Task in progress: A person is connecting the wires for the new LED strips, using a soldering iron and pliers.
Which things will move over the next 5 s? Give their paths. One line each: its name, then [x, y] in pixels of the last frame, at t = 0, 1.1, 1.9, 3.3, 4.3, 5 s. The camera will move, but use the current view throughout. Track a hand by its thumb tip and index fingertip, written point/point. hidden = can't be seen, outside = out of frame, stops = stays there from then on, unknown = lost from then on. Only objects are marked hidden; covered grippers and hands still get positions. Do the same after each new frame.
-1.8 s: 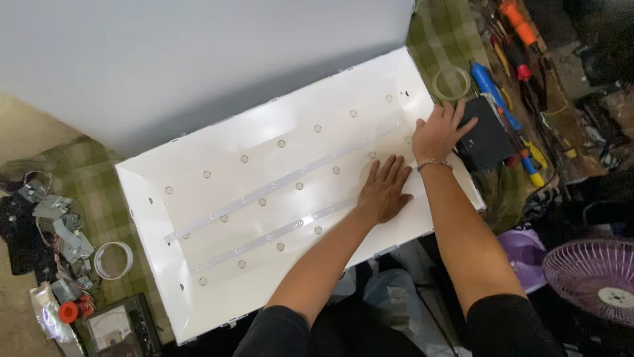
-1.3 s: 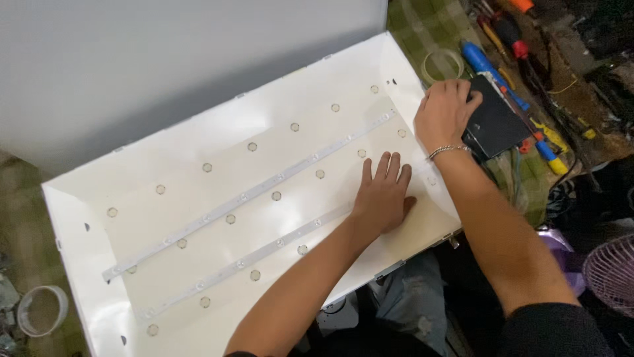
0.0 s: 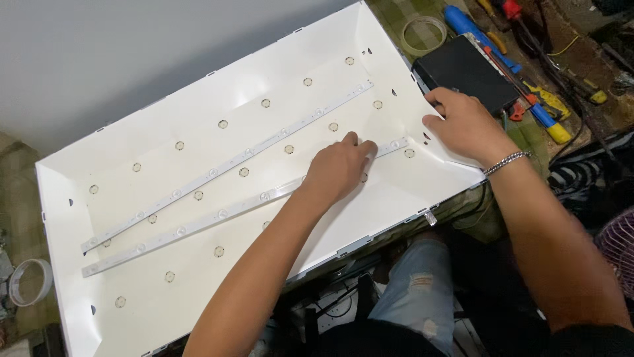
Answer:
white reflector sheet: [248, 183] [245, 174] [239, 174] [237, 179] stops
white LED strip: [253, 201] [240, 219] stops
yellow-handled pliers: [545, 98] [545, 98] [536, 96] [459, 72] stops
left hand: [361, 165]/[370, 152] [401, 150]/[405, 130] [433, 146]/[423, 148] [419, 169]/[417, 148] stops
right hand: [428, 120]/[427, 101] [373, 212]/[375, 174] [523, 84]/[521, 65] [434, 110]/[432, 105] [424, 145]/[433, 141] [434, 155]/[433, 159]

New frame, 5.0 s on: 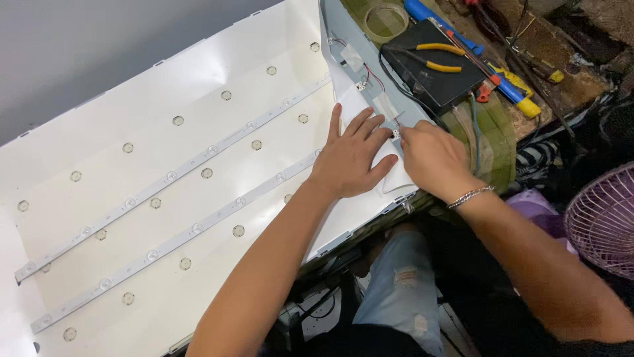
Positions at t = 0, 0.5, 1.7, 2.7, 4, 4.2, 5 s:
right hand: [405, 140]/[405, 145] [401, 112]/[409, 129] [411, 114]/[404, 117] [388, 106]/[389, 105] [400, 119]/[388, 120] [403, 123]/[399, 123] [404, 122]/[396, 119]

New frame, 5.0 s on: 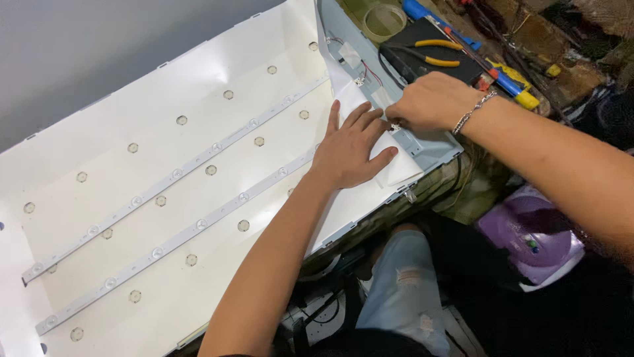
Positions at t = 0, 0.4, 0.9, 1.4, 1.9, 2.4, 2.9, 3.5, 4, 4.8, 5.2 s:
white LED strip: [201, 224] [201, 224] [201, 224] [201, 224] [201, 224] [201, 224] [201, 224] [201, 224] [201, 224] [217, 215] [220, 217]
left hand: [395, 150]/[388, 131] [396, 151]/[388, 132] [396, 150]/[388, 131] [396, 150]/[389, 132] [397, 151]/[390, 132] [396, 151]/[390, 133] [396, 151]/[389, 133] [395, 141]/[382, 116] [381, 131]/[376, 128] [352, 133]/[348, 129] [364, 129]/[360, 126]
right hand: [405, 118]/[397, 115] [400, 126]/[403, 123] [400, 121]/[404, 122] [400, 118]/[406, 121] [401, 128]/[404, 121] [408, 126]/[409, 126] [389, 88]/[399, 87] [384, 83]/[379, 82] [401, 117]/[394, 112] [420, 122]/[419, 102] [418, 118]/[420, 97]

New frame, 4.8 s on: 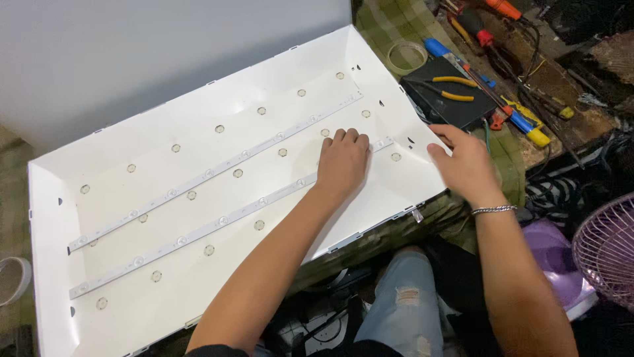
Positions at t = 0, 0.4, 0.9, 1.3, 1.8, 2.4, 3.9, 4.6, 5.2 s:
white LED strip: [238, 212] [240, 213] [247, 217] [234, 224] [216, 223] [216, 222] [229, 211] [227, 211] [252, 210]
left hand: [366, 153]/[363, 149] [377, 150]/[374, 148] [314, 202]/[303, 169] [62, 322]/[30, 310] [53, 331]/[39, 316] [46, 326]/[40, 309] [38, 331]/[24, 313] [42, 328]/[31, 307] [58, 303]/[25, 287]
right hand: [430, 148]/[431, 130] [427, 145]/[430, 126] [419, 153]/[419, 136] [281, 209]/[267, 192] [236, 215]/[238, 206] [243, 216]/[223, 213] [249, 208]/[225, 209] [250, 205]/[220, 211] [236, 223]/[214, 220]

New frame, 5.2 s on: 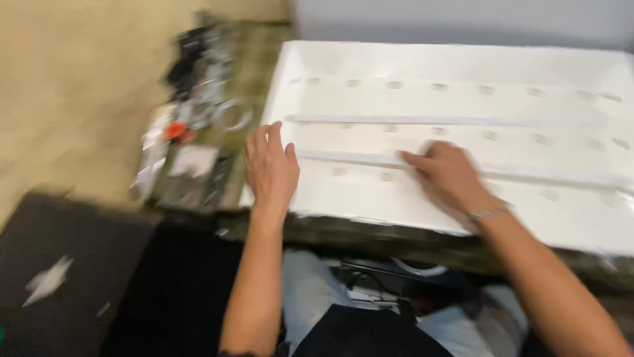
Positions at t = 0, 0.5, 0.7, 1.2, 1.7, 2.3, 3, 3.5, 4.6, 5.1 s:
white LED strip: [446, 166] [436, 170] [433, 171] [436, 171] [441, 169] stops
left hand: [290, 148]/[279, 125] [550, 173]/[560, 152] [548, 183]/[562, 170] [545, 183]/[558, 180] [550, 181]/[572, 176] [555, 181]/[572, 173] [555, 181]/[572, 174] [556, 181]/[570, 173] [561, 182]/[576, 174] [589, 184]/[597, 173]
right hand: [417, 169]/[403, 156] [406, 186]/[394, 157] [399, 185]/[392, 157] [410, 191]/[402, 160] outside outside outside outside outside [611, 189]/outside

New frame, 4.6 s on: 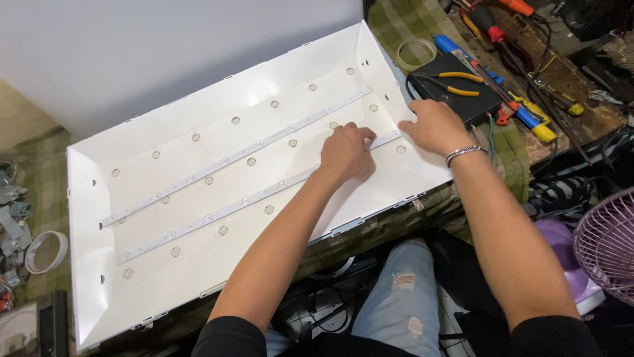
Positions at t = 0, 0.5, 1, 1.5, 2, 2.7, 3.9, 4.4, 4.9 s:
white reflector sheet: [255, 174] [252, 172] [252, 171] [260, 169] [241, 179] [254, 170] [249, 174] [247, 173] [243, 175]
left hand: [360, 152]/[370, 138] [376, 145]/[379, 132] [385, 141]/[384, 132] [323, 188]/[312, 156] [187, 249]/[152, 235] [177, 256]/[139, 249] [169, 258]/[130, 253] [156, 266]/[109, 261] [112, 296]/[119, 263]
right hand: [403, 123]/[411, 110] [384, 145]/[393, 115] [381, 157]/[386, 130] [399, 138]/[392, 119] [345, 187]/[338, 160] [334, 191]/[334, 163] [346, 178]/[350, 157] [348, 186]/[347, 164] [353, 184]/[348, 164]

